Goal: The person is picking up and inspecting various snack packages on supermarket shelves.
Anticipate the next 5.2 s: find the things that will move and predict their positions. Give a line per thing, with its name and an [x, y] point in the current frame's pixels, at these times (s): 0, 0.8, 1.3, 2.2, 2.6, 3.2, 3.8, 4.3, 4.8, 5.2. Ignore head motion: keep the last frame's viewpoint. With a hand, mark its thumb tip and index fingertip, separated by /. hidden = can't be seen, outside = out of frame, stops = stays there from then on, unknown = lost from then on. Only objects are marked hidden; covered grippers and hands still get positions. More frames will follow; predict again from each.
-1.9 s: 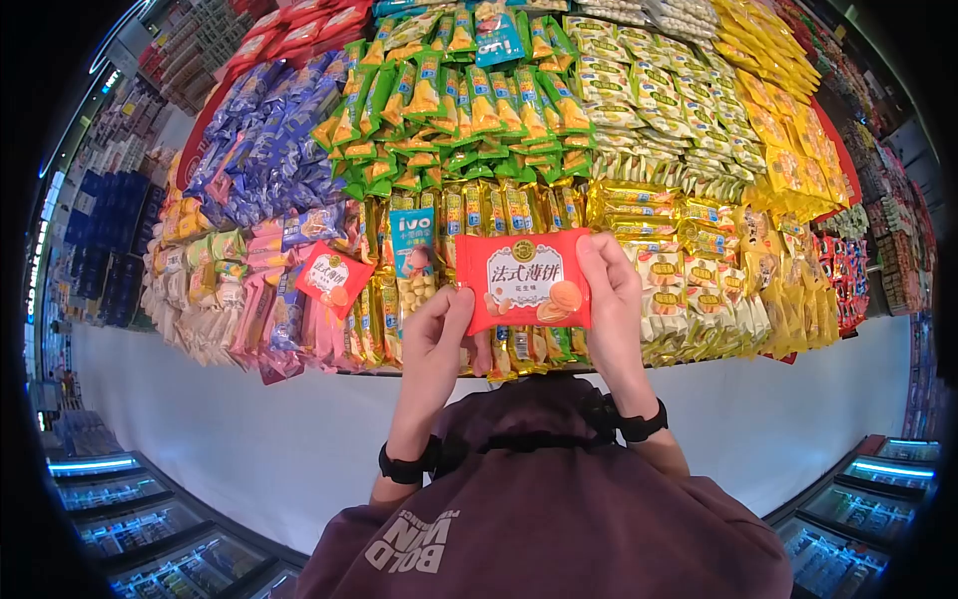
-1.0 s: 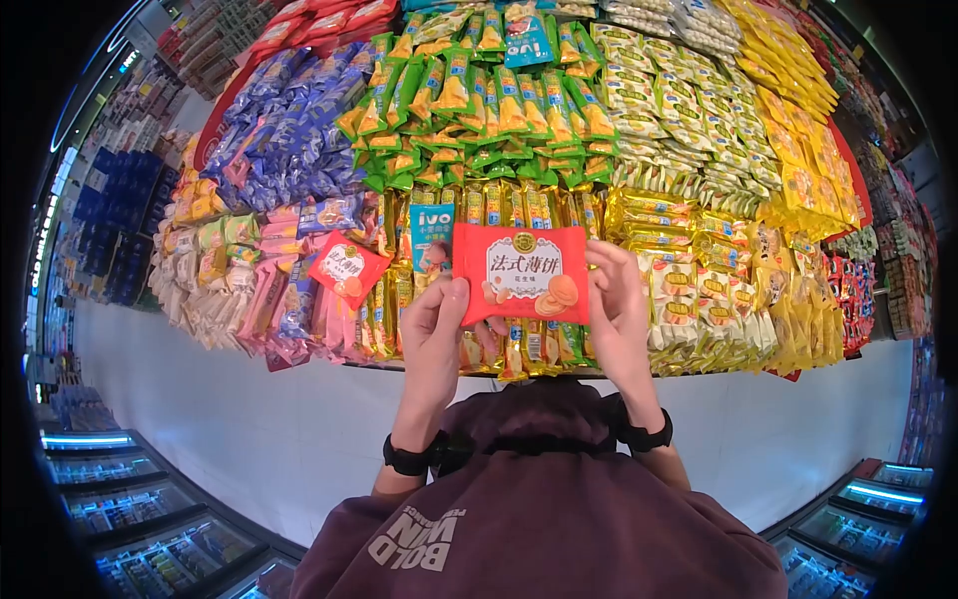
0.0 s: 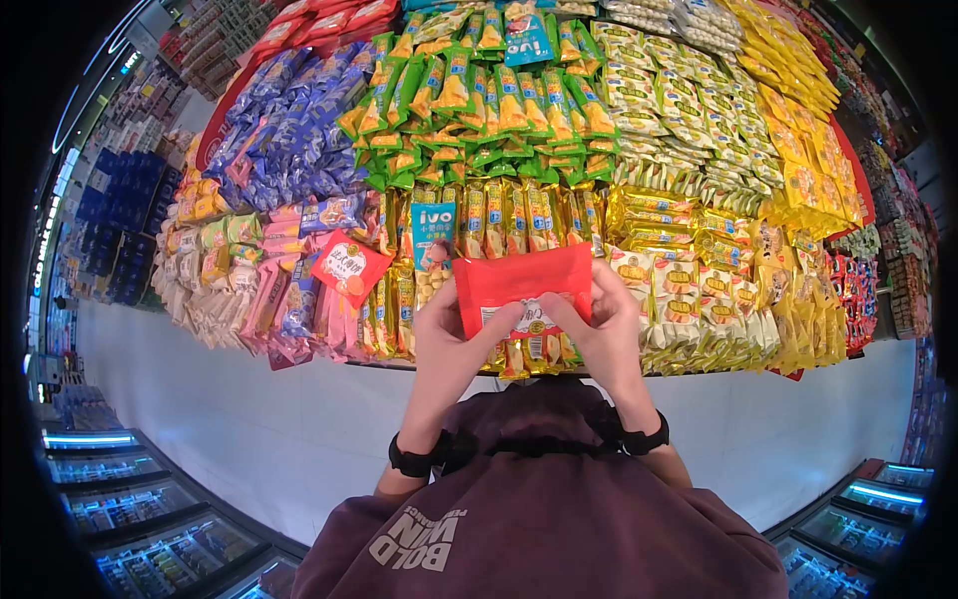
red French crepe biscuit packet: [524, 291] [520, 301] [529, 297] [528, 300] [514, 293] [498, 283] [510, 299] [582, 281] [618, 293] [631, 305]
left hand: [515, 310]/[500, 273] [538, 328]/[521, 288] [494, 293]/[527, 319] [501, 321]/[495, 292] [500, 312]/[488, 281] [507, 334]/[483, 290] [490, 334]/[467, 313] [578, 303]/[553, 269] [609, 321]/[593, 286] [614, 323]/[598, 297]
right hand: [543, 298]/[553, 266] [540, 296]/[562, 246] [562, 281]/[573, 252] [542, 319]/[554, 288] [533, 310]/[576, 242] [527, 314]/[529, 281] [525, 309]/[537, 284] [606, 287]/[618, 272] [643, 306]/[644, 270] [655, 319]/[653, 275]

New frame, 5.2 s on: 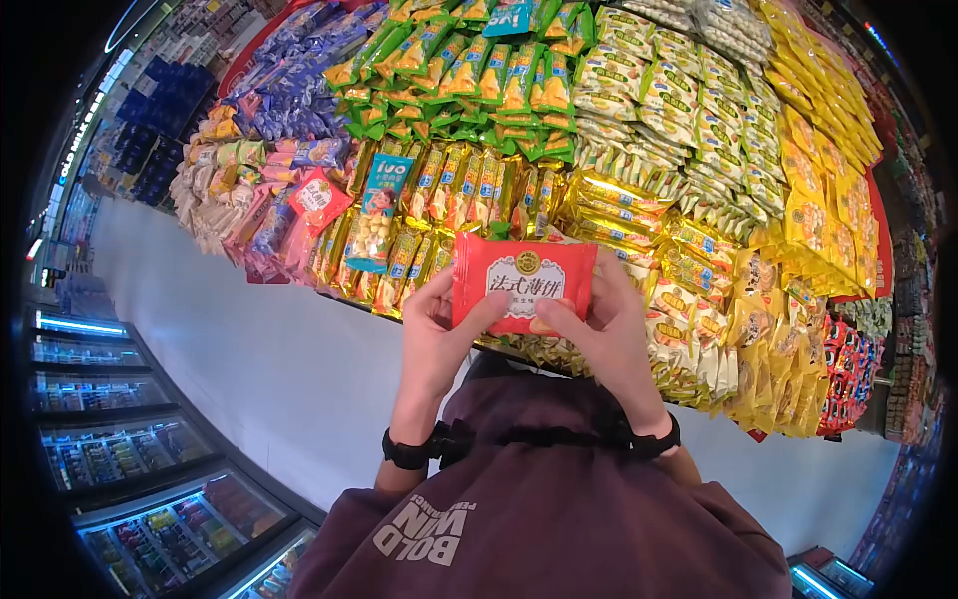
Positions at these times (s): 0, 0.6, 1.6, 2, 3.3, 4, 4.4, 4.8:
red French crepe biscuit packet: [524, 283] [560, 303] [582, 283] [588, 266] [513, 257] [391, 283] [275, 308] [240, 317]
left hand: [501, 296]/[494, 266] [504, 282]/[508, 283] [522, 265]/[532, 282] [559, 288]/[547, 270] [489, 280]/[479, 264] [370, 294]/[368, 273] [277, 321]/[276, 294] [238, 327]/[239, 308]
right hand: [541, 303]/[559, 258] [612, 281]/[608, 291] [636, 272]/[619, 291] [625, 282]/[626, 281] [554, 301]/[564, 262] [402, 326]/[404, 251] [285, 342]/[266, 284] [248, 343]/[227, 296]

